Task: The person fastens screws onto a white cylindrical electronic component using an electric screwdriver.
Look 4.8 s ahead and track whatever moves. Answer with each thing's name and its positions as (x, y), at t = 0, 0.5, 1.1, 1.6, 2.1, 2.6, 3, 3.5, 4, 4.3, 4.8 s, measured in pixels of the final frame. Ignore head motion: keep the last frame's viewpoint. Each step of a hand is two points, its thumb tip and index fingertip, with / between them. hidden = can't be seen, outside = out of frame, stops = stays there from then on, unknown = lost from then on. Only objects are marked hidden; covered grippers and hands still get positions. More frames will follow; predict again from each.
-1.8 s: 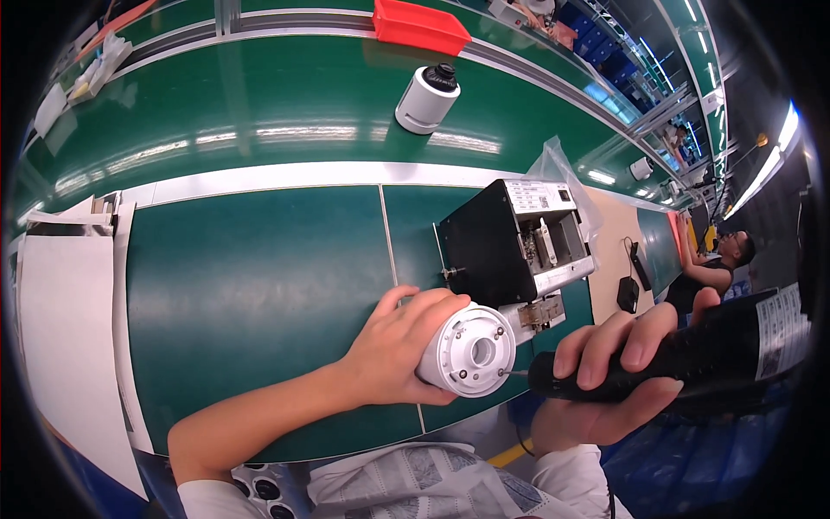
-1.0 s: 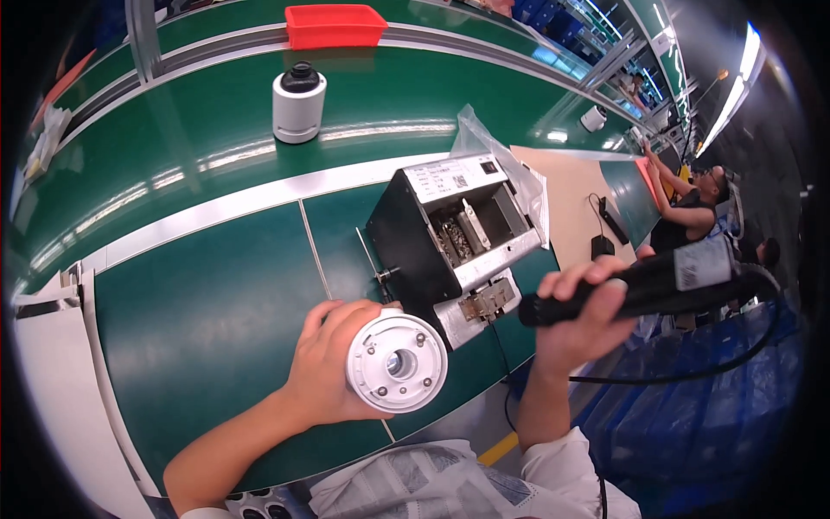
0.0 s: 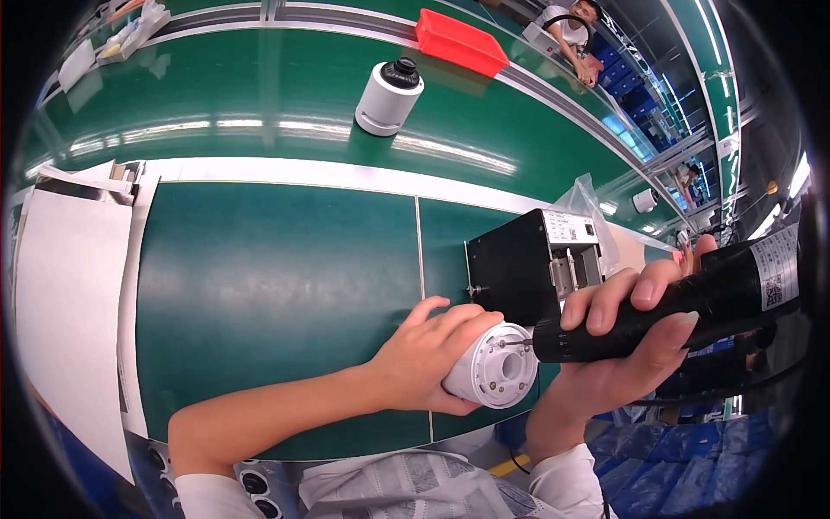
black electric screwdriver: (674, 305) (667, 313) (672, 386) (655, 376) (645, 362) (663, 337) (656, 355) (653, 331) (680, 345) (645, 358) (607, 319)
white cylindrical camera housing: (483, 363) (488, 364) (584, 154) (480, 90) (407, 75) (431, 126) stops
white cylindrical camera housing: (389, 97) (389, 97) (389, 97) (389, 97) (389, 97) (240, 75) (145, 138) (480, 361) (491, 362) (475, 359) (484, 356)
right hand: (703, 325)/(697, 235) (682, 331)/(690, 242) (696, 392)/(706, 353) (668, 378)/(674, 351) (667, 365)/(668, 333) (631, 330)/(657, 309) (637, 356)/(645, 322) (627, 327)/(636, 311) (671, 349)/(678, 315) (650, 359)/(657, 335) (583, 337)/(589, 326)

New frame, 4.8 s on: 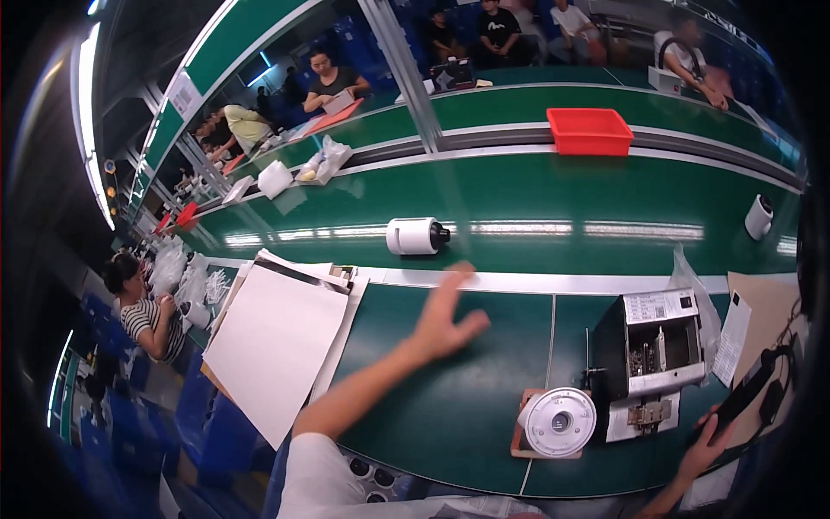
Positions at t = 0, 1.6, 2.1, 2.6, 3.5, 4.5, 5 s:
black electric screwdriver: (742, 393) hidden (744, 392) (736, 394) (725, 450) (735, 439) (727, 433)
white cylindrical camera housing: (416, 236) (375, 211) (373, 204) (380, 220) stops
left hand: (480, 322)/(470, 277) (375, 223)/(369, 201) (400, 229)/(392, 196) (446, 295)/(450, 275) (537, 459)/(573, 394) stops

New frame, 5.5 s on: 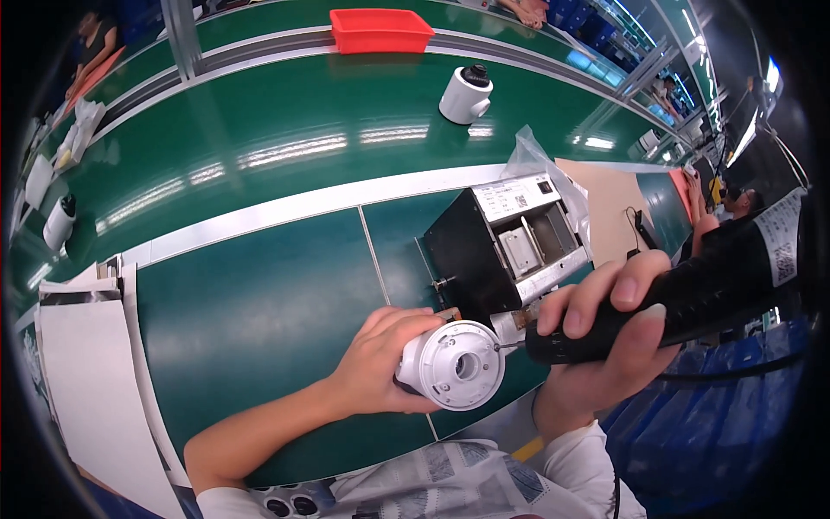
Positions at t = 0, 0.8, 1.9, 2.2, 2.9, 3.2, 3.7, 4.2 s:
black electric screwdriver: (674, 296) (653, 296) (645, 309) (690, 365) (629, 375) (634, 385) (627, 411) (671, 302)
left hand: (436, 400)/(443, 321) (441, 404)/(446, 320) (430, 406)/(432, 325) (443, 401)/(449, 320) (448, 401)/(444, 318) (452, 401)/(448, 317) (453, 401)/(449, 318) (436, 404)/(440, 323)
right hand: (665, 318)/(702, 221) (637, 319)/(626, 269) (598, 301)/(661, 278) (700, 385)/(733, 317) (619, 420)/(693, 274) (610, 427)/(699, 277) (581, 448)/(691, 305) (640, 293)/(685, 270)

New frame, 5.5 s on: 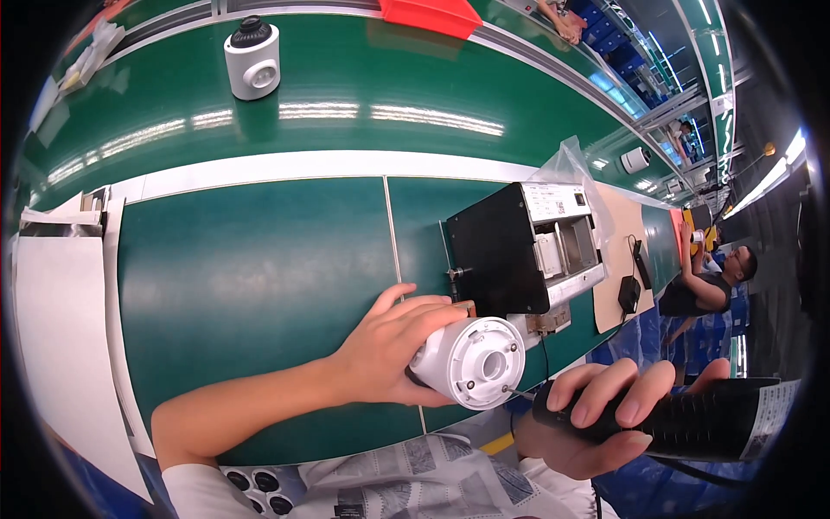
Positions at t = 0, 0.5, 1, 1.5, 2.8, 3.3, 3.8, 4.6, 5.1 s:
black electric screwdriver: (668, 415) (694, 389) (655, 343) (696, 316) (720, 363) hidden hidden (678, 308) (663, 324)
white cylindrical camera housing: (472, 362) (456, 361) (442, 356) (472, 353) (307, 10) (198, 61) (166, 42) stops
white cylindrical camera housing: (253, 60) (253, 60) (253, 60) (253, 60) (253, 60) (253, 60) (82, 79) (396, 378) (436, 334)
left hand: (448, 393)/(467, 313) (438, 396)/(463, 316) (432, 394)/(454, 311) (449, 397)/(473, 312) (298, 74)/(290, 16) (206, 48)/(193, 89) (131, 102)/(94, 107) (370, 419)/(388, 284) (479, 386)/(512, 306)
right hand: (647, 448)/(717, 357) (699, 408)/(727, 346) (626, 335)/(670, 314) (698, 340)/(682, 242) (780, 305)/(776, 254) unknown

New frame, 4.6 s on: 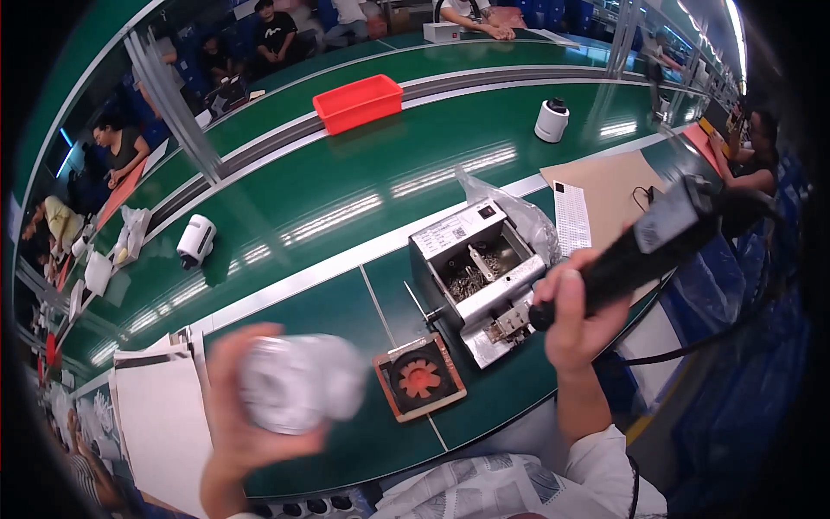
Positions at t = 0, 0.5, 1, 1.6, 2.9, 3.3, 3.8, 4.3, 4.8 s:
black electric screwdriver: (625, 259) (608, 287) (591, 282) (571, 280) (658, 302) (599, 303) (601, 280) (590, 283) (593, 283)
white cylindrical camera housing: (298, 383) (415, 374) (423, 378) (425, 379) stops
left hand: (316, 417)/(254, 336) (440, 402)/(421, 333) (443, 407)/(424, 340) (446, 409)/(418, 347) (445, 416)/(422, 351) (443, 415)/(417, 349) (444, 415)/(421, 348) (445, 417)/(418, 350) (445, 416)/(415, 351)
right hand: (566, 275)/(613, 226) (551, 295)/(602, 252) (543, 294)/(595, 248) (526, 320)/(588, 197) (624, 306)/(671, 244) (565, 314)/(620, 266) (558, 288)/(619, 237) (547, 289)/(603, 242) (553, 291)/(613, 244)

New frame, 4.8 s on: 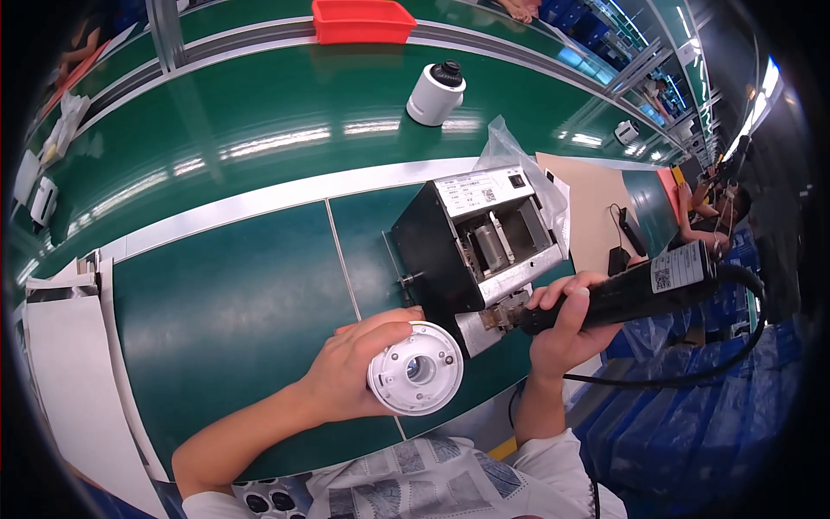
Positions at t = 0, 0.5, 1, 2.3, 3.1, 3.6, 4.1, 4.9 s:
black electric screwdriver: (620, 292) (618, 313) (638, 356) (569, 413) (619, 308) (622, 282) (630, 299) (645, 300)
white cylindrical camera housing: (436, 93) (436, 93) (436, 93) (436, 93) (436, 93) (436, 93) (436, 93) (218, 135)
left hand: (418, 403)/(410, 328) (417, 403)/(408, 328) (422, 399)/(415, 308) (425, 396)/(414, 310) (409, 406)/(407, 314) (419, 401)/(416, 309) (423, 402)/(414, 315) (239, 143)/(194, 117)
right hand: (584, 291)/(641, 261) (575, 329)/(636, 272) (650, 410)/(706, 225) (459, 487)/(582, 275) (566, 301)/(631, 273) (594, 324)/(650, 182) (622, 332)/(674, 192) (621, 304)/(648, 260)

